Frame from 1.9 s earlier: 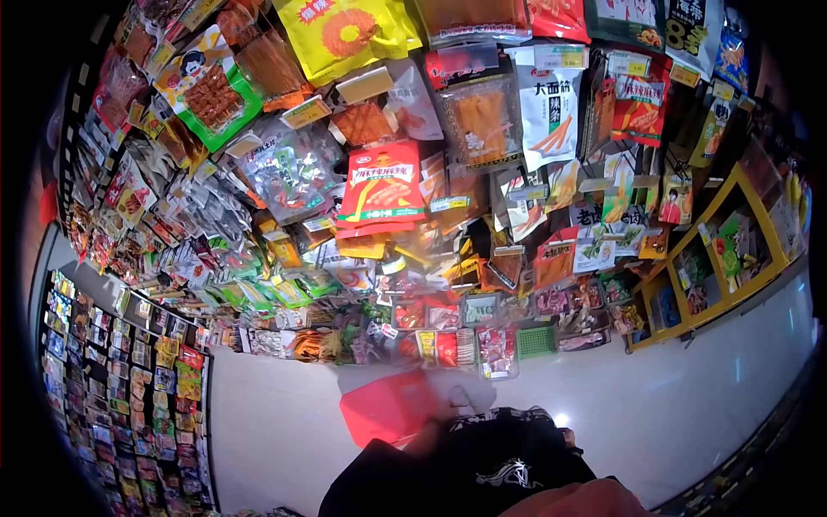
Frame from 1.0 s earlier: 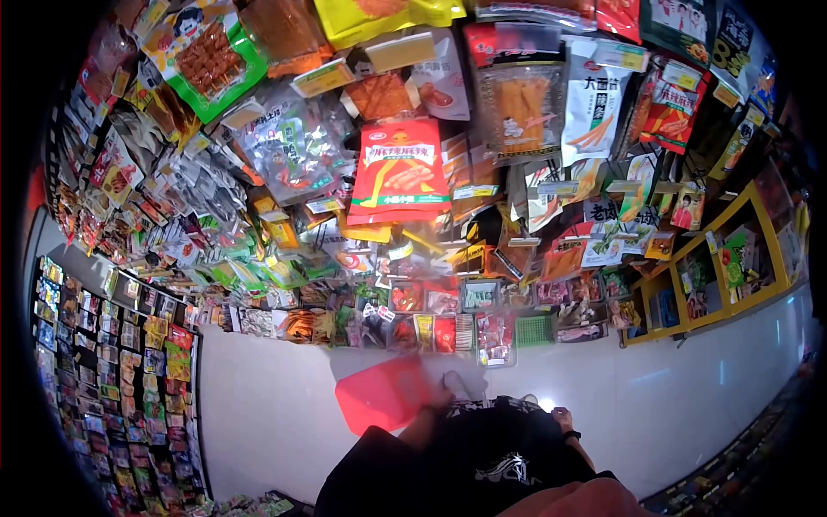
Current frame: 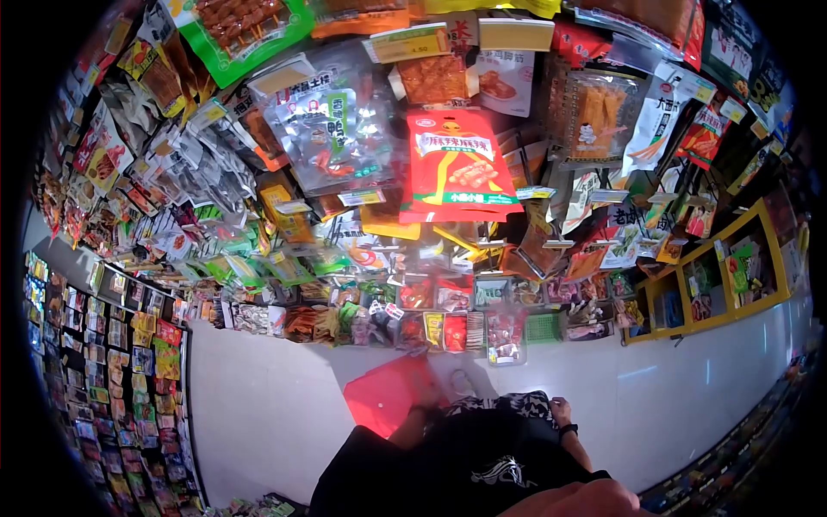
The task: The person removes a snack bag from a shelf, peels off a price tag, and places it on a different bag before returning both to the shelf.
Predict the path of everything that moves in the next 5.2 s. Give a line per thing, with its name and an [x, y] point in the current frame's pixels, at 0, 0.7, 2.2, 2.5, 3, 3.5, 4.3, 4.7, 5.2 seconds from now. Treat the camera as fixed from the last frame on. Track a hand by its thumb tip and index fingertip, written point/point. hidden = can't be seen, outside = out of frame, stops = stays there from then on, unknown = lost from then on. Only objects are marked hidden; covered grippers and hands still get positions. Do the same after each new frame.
red snack bag with yellow alien: [704, 133] [704, 133] [704, 133] [704, 133] [704, 133] [704, 133] [704, 133] [712, 135] [757, 178]
left hand: [440, 381]/[441, 386] [483, 390]/[484, 388] [582, 387]/[575, 388] [578, 384]/[572, 385] [560, 395]/[555, 389] [637, 306]/[634, 304] [733, 169]/[724, 154] [701, 153]/[683, 134] [752, 200]/[740, 178]
right hand: [548, 401]/[552, 399] [578, 416]/[579, 415] [589, 453]/[586, 453] [593, 444]/[589, 443] [619, 418]/[617, 419] [673, 345]/[672, 345] [716, 159]/[715, 153] [730, 161]/[723, 168] [772, 199]/[769, 203]

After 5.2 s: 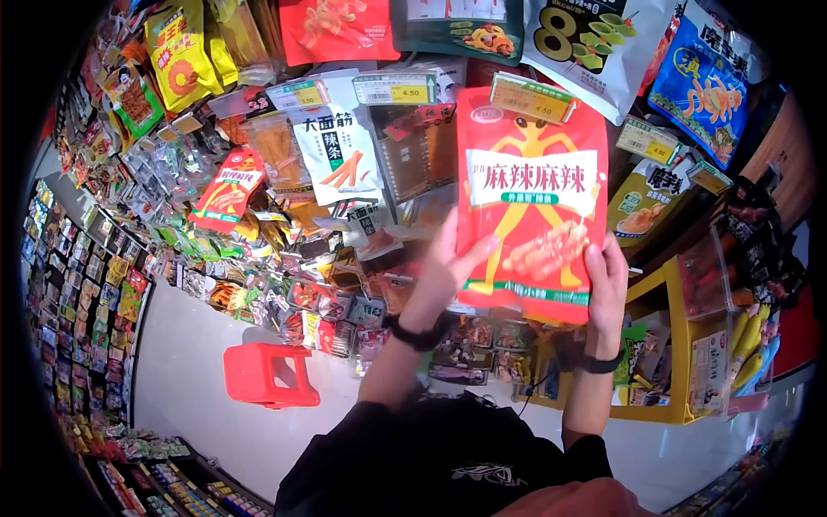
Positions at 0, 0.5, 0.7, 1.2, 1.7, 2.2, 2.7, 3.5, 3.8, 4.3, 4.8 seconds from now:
red snack bag with yellow alien: [530, 196] [532, 324] [539, 353] [573, 358] [570, 374] [540, 427] [418, 466] [344, 494] [358, 488] [327, 489] [311, 485]
left hand: [498, 239]/[484, 200] [494, 372]/[494, 348] [501, 388]/[501, 369] [537, 393]/[533, 387] [539, 413]/[533, 408] [498, 453]/[493, 441] [395, 492]/[394, 480] outside/[341, 508] [353, 516]/[353, 505] [328, 512]/[326, 500] [321, 510]/[318, 496]
right hand: [591, 243]/[586, 251] [532, 380]/[536, 363] [527, 397]/[529, 388] [570, 396]/[568, 391] [567, 407]/[567, 402] [527, 445]/[528, 441] [434, 481]/[435, 483] [367, 515]/[367, 504] [385, 506]/[385, 495] [356, 509]/[357, 502] [340, 509]/[337, 502]

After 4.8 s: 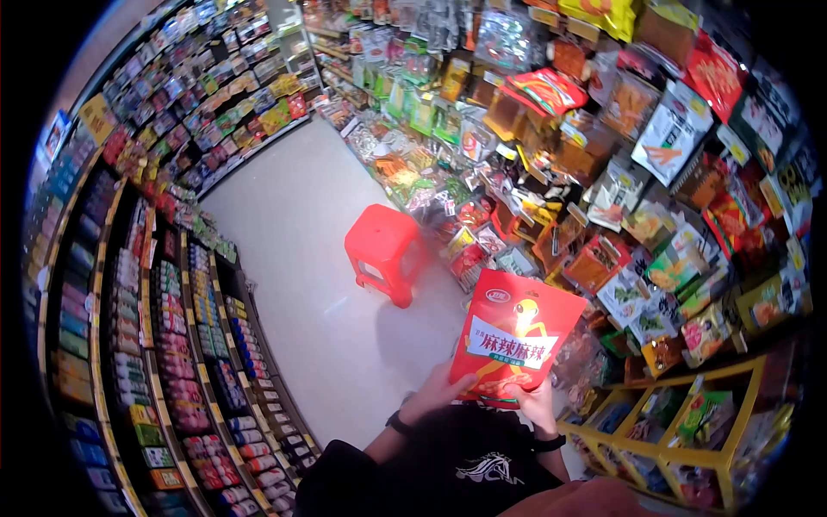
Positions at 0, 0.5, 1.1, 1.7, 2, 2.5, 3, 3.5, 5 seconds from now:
red snack bag with yellow alien: [514, 340] [510, 317] [521, 334] [534, 352] [560, 344] [570, 301] [565, 288] [537, 264] [416, 242]
left hand: [474, 378]/[475, 363] [472, 356]/[470, 338] [485, 370]/[482, 357] [491, 386]/[491, 370] [522, 372]/[518, 360] [534, 337]/[534, 327] [531, 325]/[530, 315] [495, 294]/[498, 292] [382, 267]/[387, 264]
right hand: [507, 384]/[510, 375] [506, 365]/[507, 358] [515, 380]/[517, 371] [524, 399]/[523, 394] [547, 391]/[547, 384] [568, 349]/[569, 339] [572, 331]/[574, 320] [536, 320]/[537, 315] [409, 281]/[411, 272]

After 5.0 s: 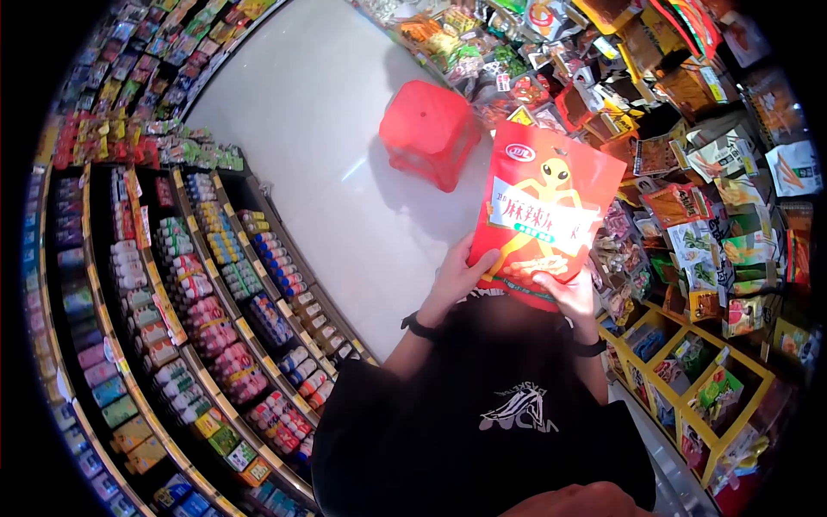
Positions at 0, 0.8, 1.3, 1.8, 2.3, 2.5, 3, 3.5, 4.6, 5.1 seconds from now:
red snack bag with yellow alien: [545, 212] [579, 190] [618, 144] [656, 142] [679, 142] [681, 143] [676, 128] [659, 114] [681, 73] [699, 33]
left hand: [498, 249]/[496, 235] [541, 216]/[541, 208] [586, 166]/[582, 159] [636, 153]/[629, 152] [664, 138]/[661, 138] [657, 135]/[657, 137] [641, 114]/[642, 113] [629, 99]/[633, 102] [643, 55]/[641, 57] [669, 17]/[669, 22]
right hand: [537, 275]/[538, 258] [570, 249]/[568, 241] [619, 192]/[616, 186] [660, 182]/[660, 171] [675, 174]/[676, 167] [670, 170]/[673, 165] [662, 143]/[666, 141] [643, 129]/[649, 133] [669, 89]/[678, 91] [700, 52]/[701, 54]

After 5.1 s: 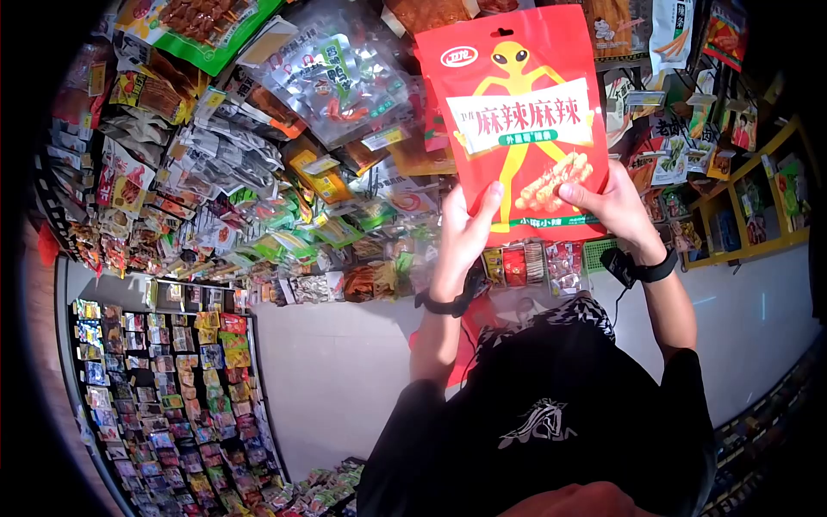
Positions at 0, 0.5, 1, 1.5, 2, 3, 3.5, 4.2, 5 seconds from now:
red snack bag with yellow alien: [519, 127] [538, 114] [526, 100] [517, 82] [516, 70] [520, 78] [531, 88] stops
left hand: [497, 185]/[499, 174] [519, 196]/[507, 169] [520, 163]/[509, 141] [519, 128]/[486, 101] [511, 130]/[479, 104] [525, 323]/[527, 325] [502, 404]/[507, 414] [527, 219]/[538, 221] [666, 222]/[669, 233]
right hand: [562, 189]/[557, 166] [576, 157]/[570, 140] [572, 132]/[570, 107] [570, 104]/[568, 78] [563, 94]/[574, 70] [570, 94]/[570, 87] [588, 98]/[587, 92] [630, 212]/[630, 206] [646, 255]/[648, 244]

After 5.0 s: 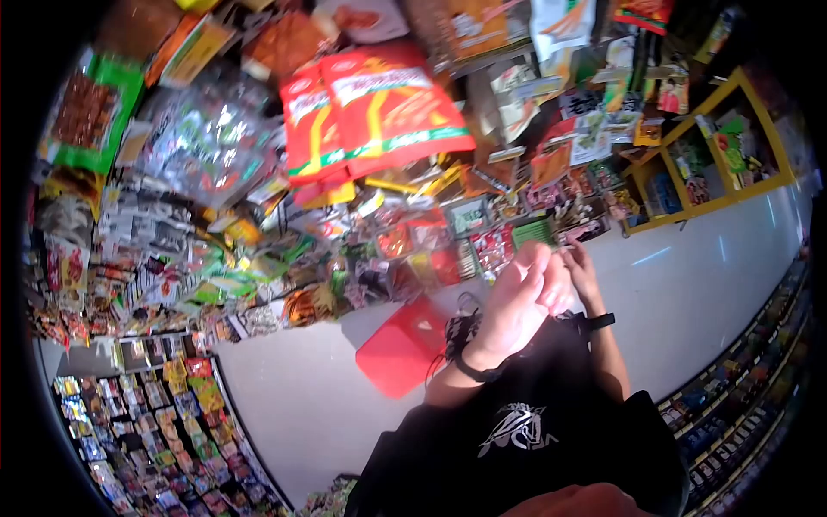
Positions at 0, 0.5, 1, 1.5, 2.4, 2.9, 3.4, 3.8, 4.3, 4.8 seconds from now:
red snack bag with yellow alien: [645, 10] [645, 10] [645, 10] [645, 10] [645, 10] [645, 10] [645, 10] [645, 10] outside outside
left hand: [531, 266]/[541, 273] [706, 298]/[694, 298] [731, 271]/[724, 278] [726, 211]/[725, 215] [678, 91]/[674, 86] [684, 102]/[677, 95] [693, 93]/[683, 84] [685, 43]/[669, 32] [649, 10]/outside [642, 11]/[624, 2]
right hand: [562, 250]/[566, 237] [639, 256]/[637, 247] [675, 276]/[673, 268] [690, 268]/[689, 260] [727, 152]/[721, 143] [714, 90]/[704, 75] [715, 87]/[704, 71] [722, 74]/[715, 53] [677, 33]/[682, 19] [672, 29]/[664, 24]

